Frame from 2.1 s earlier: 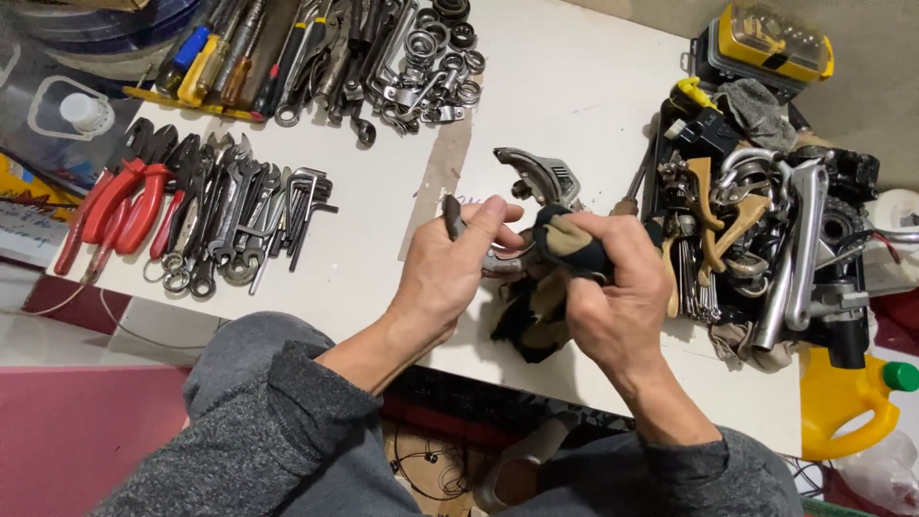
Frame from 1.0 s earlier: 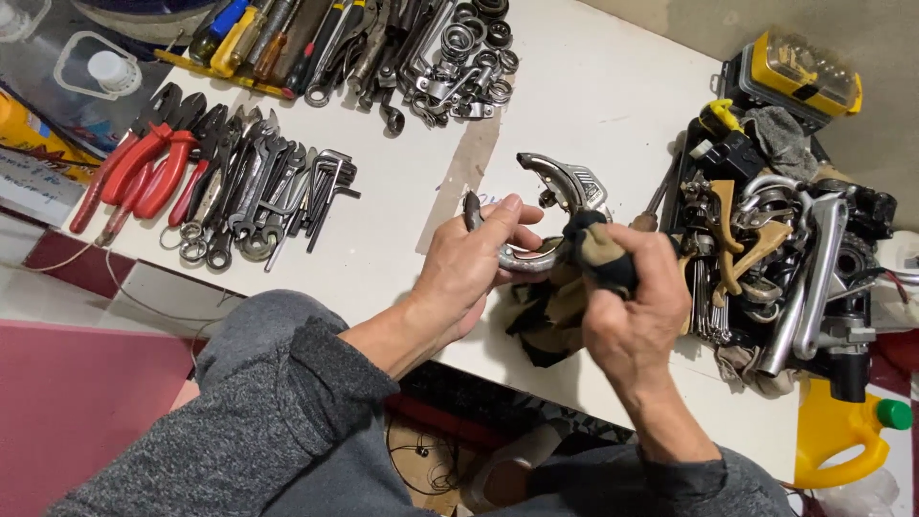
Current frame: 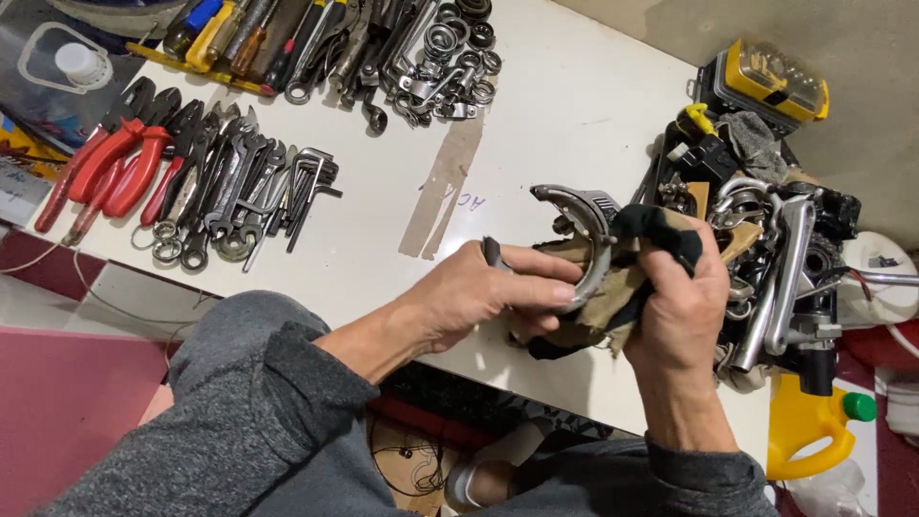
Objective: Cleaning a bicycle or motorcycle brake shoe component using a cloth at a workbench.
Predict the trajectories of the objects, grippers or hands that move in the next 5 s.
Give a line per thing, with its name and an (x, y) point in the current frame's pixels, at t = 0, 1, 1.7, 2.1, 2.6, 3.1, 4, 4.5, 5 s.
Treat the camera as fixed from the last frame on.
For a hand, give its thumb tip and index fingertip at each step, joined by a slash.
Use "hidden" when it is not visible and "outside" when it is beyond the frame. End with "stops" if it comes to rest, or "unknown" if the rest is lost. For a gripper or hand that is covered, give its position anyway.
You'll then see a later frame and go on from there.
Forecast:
curved silver metal part: (597, 258) (588, 294) (551, 278) (523, 285) (528, 262) (518, 241) (557, 308) (537, 283) (570, 313)
black and tan cloth: (620, 280) (619, 302) (589, 294) (569, 304) (592, 285) (606, 268) (601, 288) (589, 276) (580, 287)
left hand: (574, 298)/(576, 271) (551, 322)/(570, 299) (544, 250)/(509, 227) (526, 263)/(515, 229) (495, 187)/(487, 182) (469, 168)/(475, 163) (534, 232)/(543, 237) (517, 216)/(522, 229) (541, 245)/(528, 270)
right hand: (638, 249)/(650, 217) (616, 283)/(623, 236) (606, 253)/(627, 229) (581, 271)/(587, 245) (643, 251)/(652, 228) (668, 230)/(674, 215) (612, 260)/(625, 244) (626, 259)/(615, 222) (626, 237)/(622, 226)

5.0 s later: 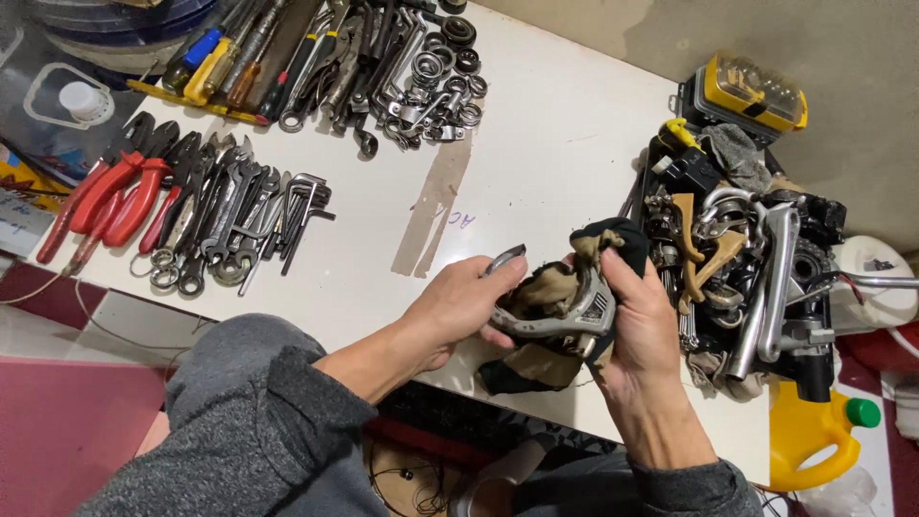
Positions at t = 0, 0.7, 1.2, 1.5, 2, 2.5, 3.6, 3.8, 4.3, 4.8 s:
curved silver metal part: (554, 325) (516, 300) (528, 299) (545, 310) (557, 316) (533, 285) (518, 299) (522, 300) (532, 304) (501, 263)
black and tan cloth: (563, 299) (547, 305) (548, 312) (559, 315) (581, 299) (568, 311) (567, 297) stops
left hand: (522, 259)/(514, 284) (470, 247)/(478, 254) (477, 262)/(481, 261) (500, 280)/(499, 270) (569, 348)/(529, 303) (542, 312)/(507, 306) (527, 321)/(550, 265) (526, 317)/(542, 261) (543, 321)/(535, 290) (507, 293)/(479, 292)
right hand: (604, 249)/(601, 239) (576, 282)/(585, 265) (606, 277)/(599, 262) (596, 272)/(587, 255) (606, 271)/(599, 252) (595, 263)/(591, 258) (578, 287)/(580, 256) (601, 265)/(601, 238) (593, 274)/(600, 254) (626, 270)/(625, 244)

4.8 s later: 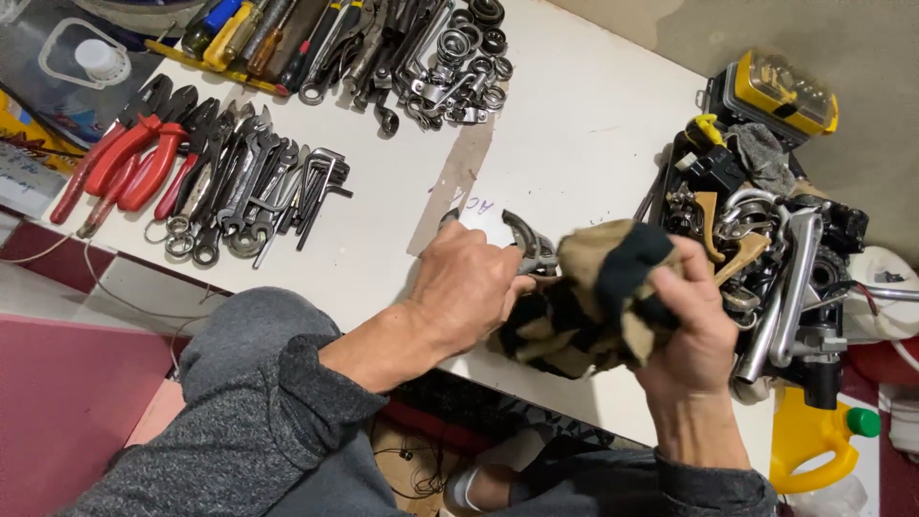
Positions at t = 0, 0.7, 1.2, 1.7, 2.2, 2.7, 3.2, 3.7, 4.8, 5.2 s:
curved silver metal part: (526, 254) (492, 212) (543, 203) (535, 218) (534, 238) (555, 258) (563, 269) (565, 271) (559, 267) (544, 248)
black and tan cloth: (592, 294) (596, 320) (529, 309) (578, 246) (576, 271) (619, 269) (605, 276) (603, 274) (604, 294) (617, 290)
left hand: (530, 285)/(501, 282) (495, 194)/(511, 207) (553, 261)/(555, 217) (570, 316)/(566, 290) (568, 317)/(559, 295) (552, 316)/(545, 294) (559, 336)/(543, 316) (558, 335)/(549, 310) (549, 288)/(539, 299) (538, 207)/(539, 275)
right hand: (657, 269)/(656, 243) (634, 256)/(637, 243) (532, 346)/(525, 310) (598, 281)/(615, 220) (587, 286)/(586, 249) (655, 252)/(654, 227) (615, 263)/(628, 236) (614, 252)/(625, 227) (644, 248)/(639, 238) (614, 280)/(620, 254)

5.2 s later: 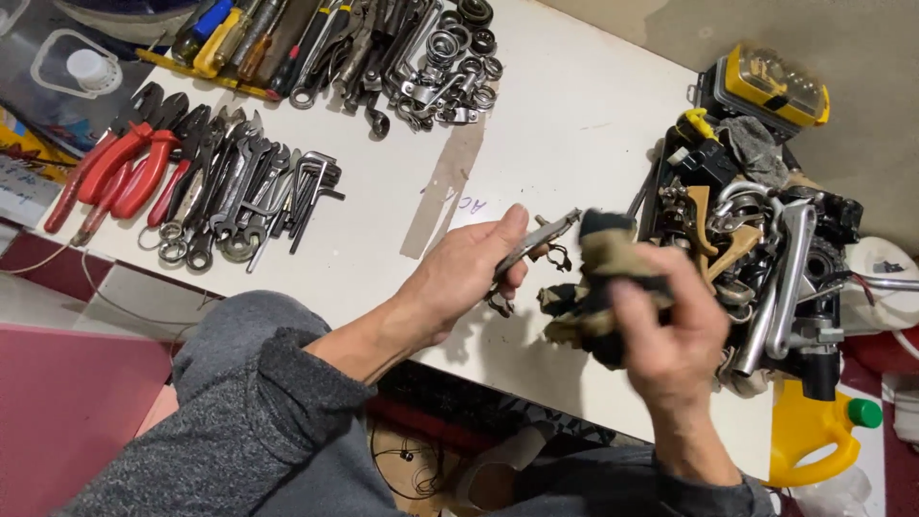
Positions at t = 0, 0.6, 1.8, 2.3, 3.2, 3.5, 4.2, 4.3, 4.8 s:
curved silver metal part: (528, 247) (531, 263) (537, 269) (532, 262) (537, 268) (539, 263) (541, 257) (540, 256) (548, 275)
black and tan cloth: (603, 287) (563, 280) (584, 288) (580, 296) (581, 292) (583, 297) (582, 289) (583, 291) (592, 283)
left hand: (520, 207)/(525, 275) (534, 220)/(539, 296) (535, 236)/(543, 277) (529, 228)/(535, 269) (529, 226)/(540, 274) (521, 227)/(539, 265) (517, 220)/(540, 262) (520, 223)/(536, 263) (537, 245)/(543, 292)
right hand: (600, 277)/(605, 251) (559, 262)/(555, 240) (582, 261)/(584, 232) (579, 282)/(580, 248) (578, 277)/(578, 247) (588, 276)/(592, 252) (591, 255)/(600, 236) (586, 266)/(594, 247) (596, 254)/(604, 229)

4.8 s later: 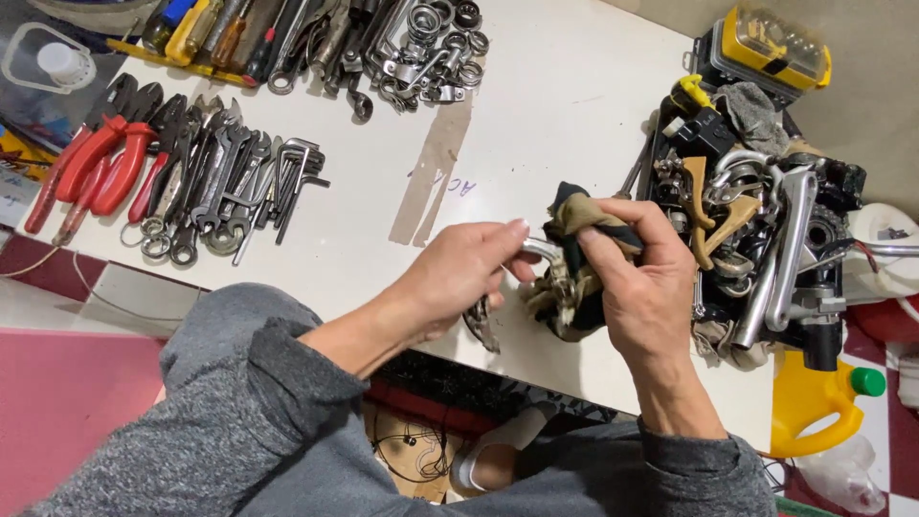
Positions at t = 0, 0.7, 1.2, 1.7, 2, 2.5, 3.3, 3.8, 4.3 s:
curved silver metal part: (534, 251) (521, 231) (506, 198) (503, 192) (508, 197) (520, 209) (492, 186) (487, 215) (531, 200)
black and tan cloth: (580, 258) (574, 256) (549, 298) (564, 314) (628, 422) (627, 488) (557, 274) (570, 276) (504, 279)
left hand: (521, 220)/(530, 270) (497, 195)/(519, 235) (466, 169)/(488, 202) (460, 164)/(482, 194) (470, 164)/(492, 201) (486, 174)/(499, 209) (468, 166)/(487, 197) (489, 174)/(494, 207) (506, 204)/(523, 228)
right hand: (583, 227)/(591, 201) (581, 247)/(592, 210) (566, 264)/(558, 238) (564, 332)/(535, 273) (686, 439)/(626, 382) (741, 506)/outside (592, 280)/(581, 249) (604, 262)/(608, 224) (531, 266)/(525, 225)

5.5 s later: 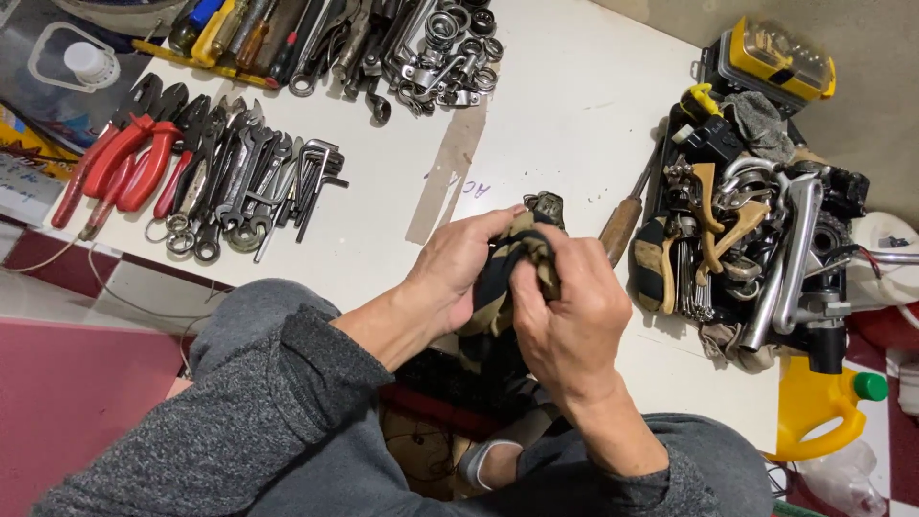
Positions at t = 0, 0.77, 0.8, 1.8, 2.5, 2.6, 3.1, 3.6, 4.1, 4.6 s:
curved silver metal part: (540, 210) (521, 202) (523, 199) (514, 182) (457, 169) (465, 173) (457, 183) (477, 207) (502, 225) (525, 267)
black and tan cloth: (505, 280) (485, 286) (487, 281) (480, 289) (504, 265) (507, 258) (567, 255) (541, 270) (614, 232) (580, 267)
left hand: (511, 211)/(522, 224) (498, 190)/(509, 206) (500, 193)/(511, 207) (500, 166)/(513, 184) (437, 117)/(467, 147) (445, 125)/(475, 154) (426, 124)/(453, 150) (462, 140)/(498, 171) (502, 155)/(511, 204) (533, 184)/(533, 252)
right hand: (530, 255)/(531, 229) (498, 279)/(492, 254) (502, 276)/(496, 251) (502, 272)/(493, 246) (531, 286)/(520, 236) (518, 270)/(519, 233) (594, 236)/(604, 197) (571, 249)/(578, 217) (659, 190)/(671, 161) (599, 222)/(595, 192)

